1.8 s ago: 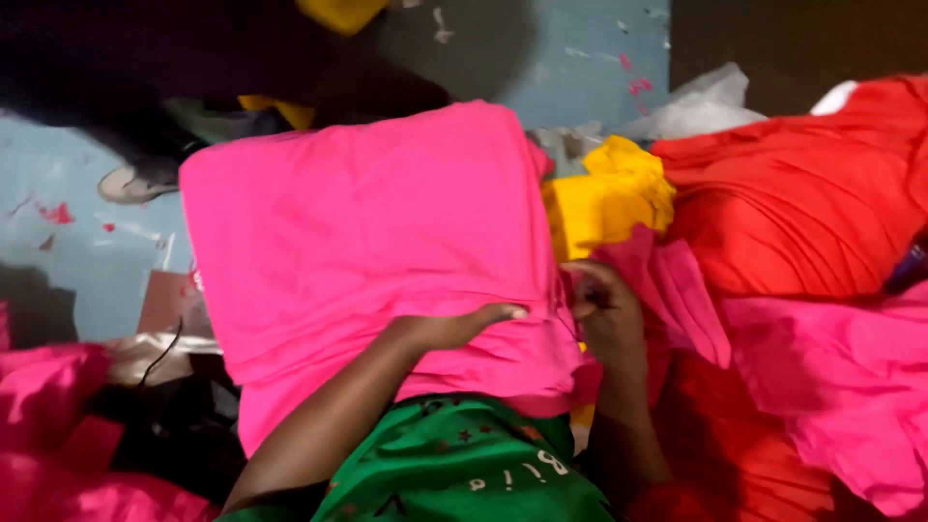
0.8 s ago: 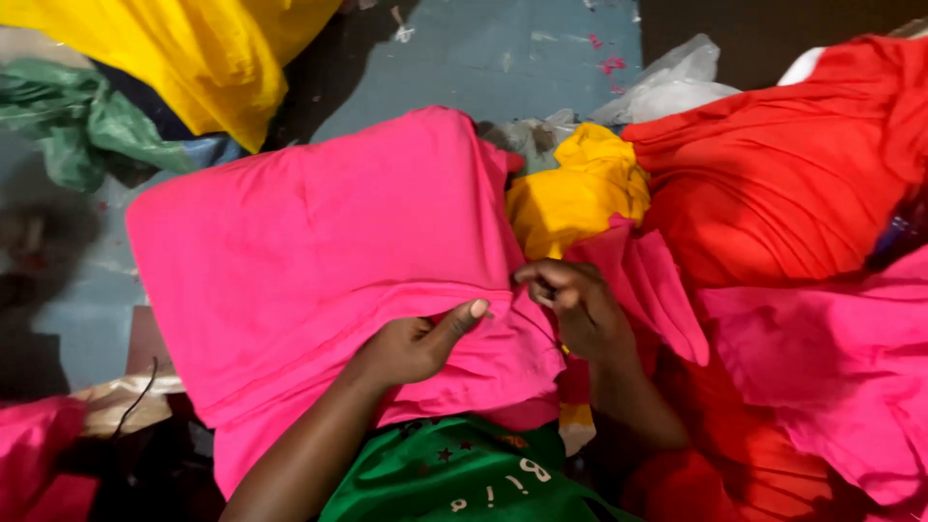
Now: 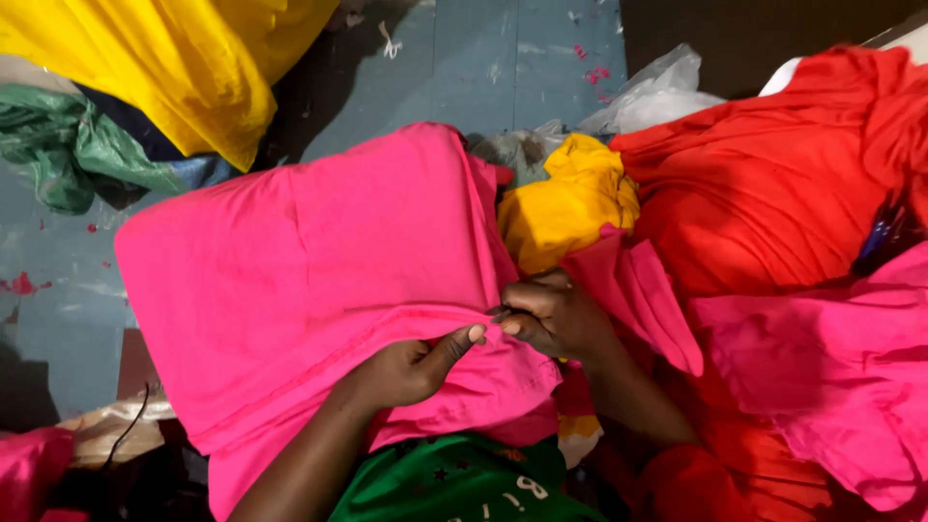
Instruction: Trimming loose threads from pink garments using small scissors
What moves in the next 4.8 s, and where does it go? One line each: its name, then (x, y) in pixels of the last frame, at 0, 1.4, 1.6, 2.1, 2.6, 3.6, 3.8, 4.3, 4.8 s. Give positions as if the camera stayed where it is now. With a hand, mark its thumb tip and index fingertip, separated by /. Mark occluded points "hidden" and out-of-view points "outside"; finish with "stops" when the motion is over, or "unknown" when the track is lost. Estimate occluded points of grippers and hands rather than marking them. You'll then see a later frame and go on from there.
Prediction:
pink garment: (331, 283) (322, 295) (318, 294) (322, 301) (311, 321) stops
small dark thread scissors: (510, 313) (480, 322) (482, 313) (542, 334) (481, 350) (443, 342) (439, 346) (438, 349) (449, 352)
left hand: (464, 343)/(442, 383) (475, 342)/(443, 374) (474, 329)/(437, 373) (436, 347)/(438, 365) (416, 348)/(436, 362) (426, 355)/(431, 384) (425, 354)/(430, 381) (446, 355)/(440, 382) (440, 356)/(436, 387)
right hand: (506, 323)/(511, 322) (478, 327)/(496, 334) (485, 314)/(494, 329) (502, 329)/(514, 326) (466, 366)/(467, 350) (441, 355)/(460, 357) (431, 363)/(453, 354) (429, 365)/(446, 358) (437, 372)/(452, 363)

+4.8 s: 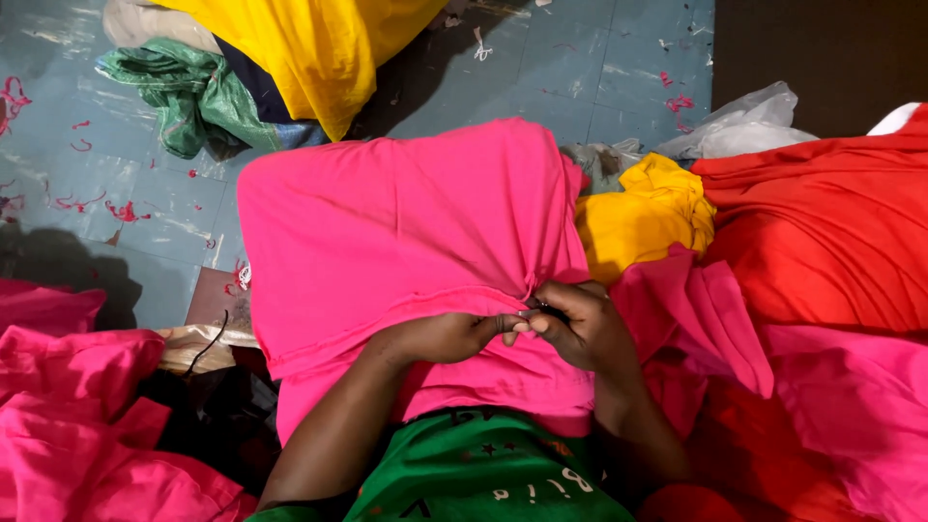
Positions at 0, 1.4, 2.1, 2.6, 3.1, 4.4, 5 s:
pink garment: (412, 257) (408, 257) (403, 266) (404, 264) (396, 262) stops
small dark thread scissors: (539, 309) (553, 325) (550, 325) (551, 325) (543, 325) (489, 325) (487, 320)
left hand: (519, 319)/(509, 347) (508, 326)/(517, 328) (458, 290)/(458, 314) (464, 315)/(465, 307) (465, 323)/(472, 306) (458, 328)/(458, 353) (459, 329)/(453, 358)
right hand: (529, 321)/(537, 322) (519, 330)/(533, 321) (520, 327)/(526, 327) (528, 329)/(530, 330) (519, 327)/(525, 326) (483, 332)/(492, 335) (482, 326)/(493, 333)

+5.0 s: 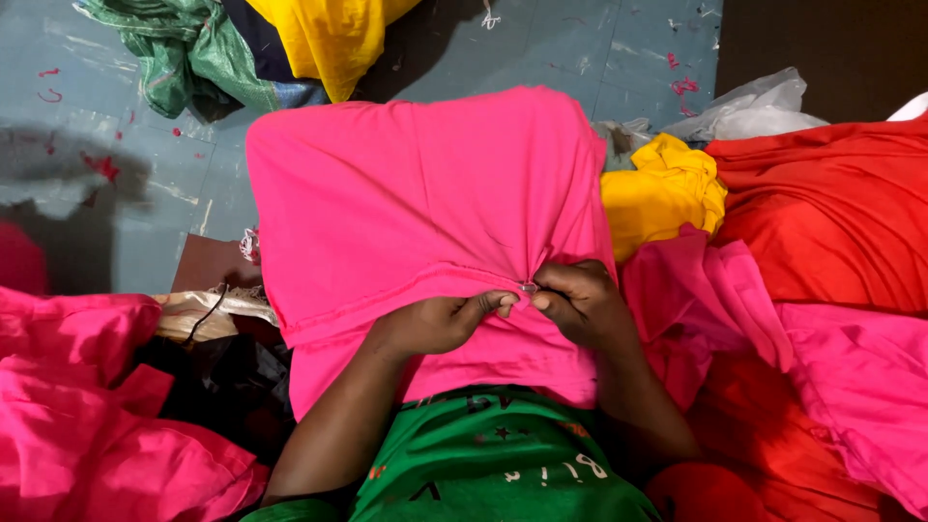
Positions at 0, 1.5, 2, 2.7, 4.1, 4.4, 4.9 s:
small dark thread scissors: (534, 287) (577, 307) (533, 286) (537, 305) (496, 289) stops
left hand: (502, 297)/(494, 326) (486, 298)/(497, 307) (452, 294)/(465, 300) (472, 298)/(465, 315) (479, 301)/(468, 323) (486, 300)/(477, 321) (474, 309)/(460, 326)
right hand: (532, 293)/(536, 301) (535, 299)/(544, 299) (518, 296)/(519, 292) (506, 317)/(515, 301) (484, 295)/(496, 298) stops

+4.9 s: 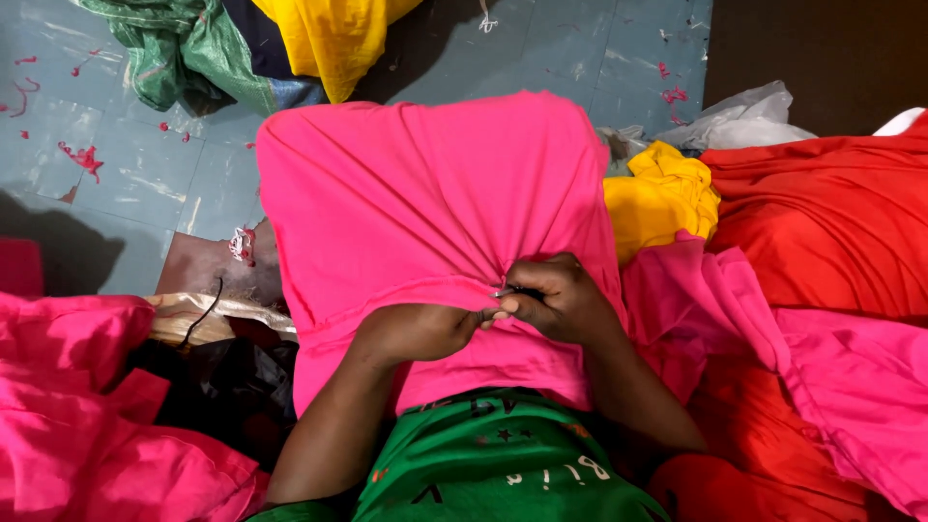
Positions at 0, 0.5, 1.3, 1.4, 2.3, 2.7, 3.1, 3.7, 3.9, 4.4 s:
small dark thread scissors: (515, 293) (559, 305) (526, 301) (522, 299) (495, 290) (492, 292) (518, 294) (540, 292) (509, 295) (494, 293)
left hand: (494, 313)/(479, 329) (496, 297)/(507, 310) (478, 301)/(483, 318) (480, 302)/(483, 321) (484, 305)/(481, 330) (489, 306)/(482, 331) (481, 305)/(484, 324) (448, 295)/(460, 305) (452, 294)/(458, 312) (452, 293)/(458, 316)
right hand: (504, 299)/(512, 305) (517, 308)/(533, 307) (507, 307)/(514, 305) (503, 308)/(509, 305) (485, 301)/(495, 304) (478, 298)/(493, 307) (486, 324)/(505, 298) (517, 303)/(521, 290) (501, 298)/(500, 300) (477, 302)/(480, 298)

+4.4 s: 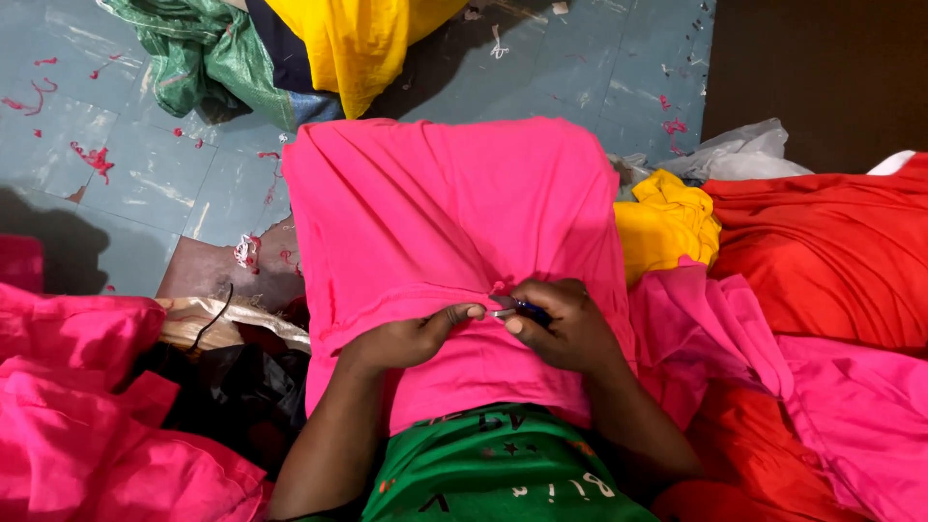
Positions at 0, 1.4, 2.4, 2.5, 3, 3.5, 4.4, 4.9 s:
small dark thread scissors: (521, 309) (506, 305) (516, 308) (524, 311) (531, 312) (533, 300) (538, 283) (554, 277)
left hand: (475, 308)/(480, 330) (486, 318)/(478, 344) (489, 313)/(490, 335) (495, 308)/(508, 326) (453, 306)/(473, 302) (450, 293)/(460, 302) (439, 283)/(438, 273) (453, 282)/(454, 287)
right hand: (504, 317)/(505, 313) (491, 305)/(499, 316) (488, 336)/(502, 309) (491, 320)/(505, 313) (506, 315)/(511, 313) (514, 302)/(518, 306) (523, 284)/(524, 293) (538, 280)/(526, 257)

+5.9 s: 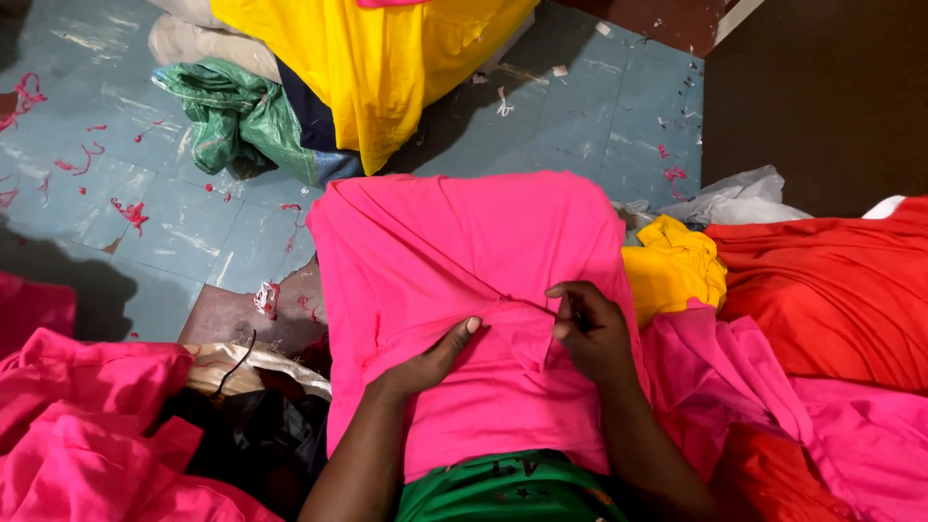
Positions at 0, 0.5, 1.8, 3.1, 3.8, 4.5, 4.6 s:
small dark thread scissors: (574, 310) (543, 344) (524, 334) (509, 334) (499, 334) (482, 335) (485, 333)
left hand: (476, 328)/(486, 324) (467, 320)/(479, 311) (460, 345)/(480, 345) (474, 353)/(485, 373) (496, 356)/(501, 369) (499, 371)/(499, 382) (497, 362)/(496, 381)
right hand: (548, 325)/(552, 294) (517, 333)/(516, 334) (513, 338)/(511, 339) (498, 341)/(506, 344) (492, 339)/(506, 345) (475, 341)/(491, 348) (478, 341)/(488, 344)

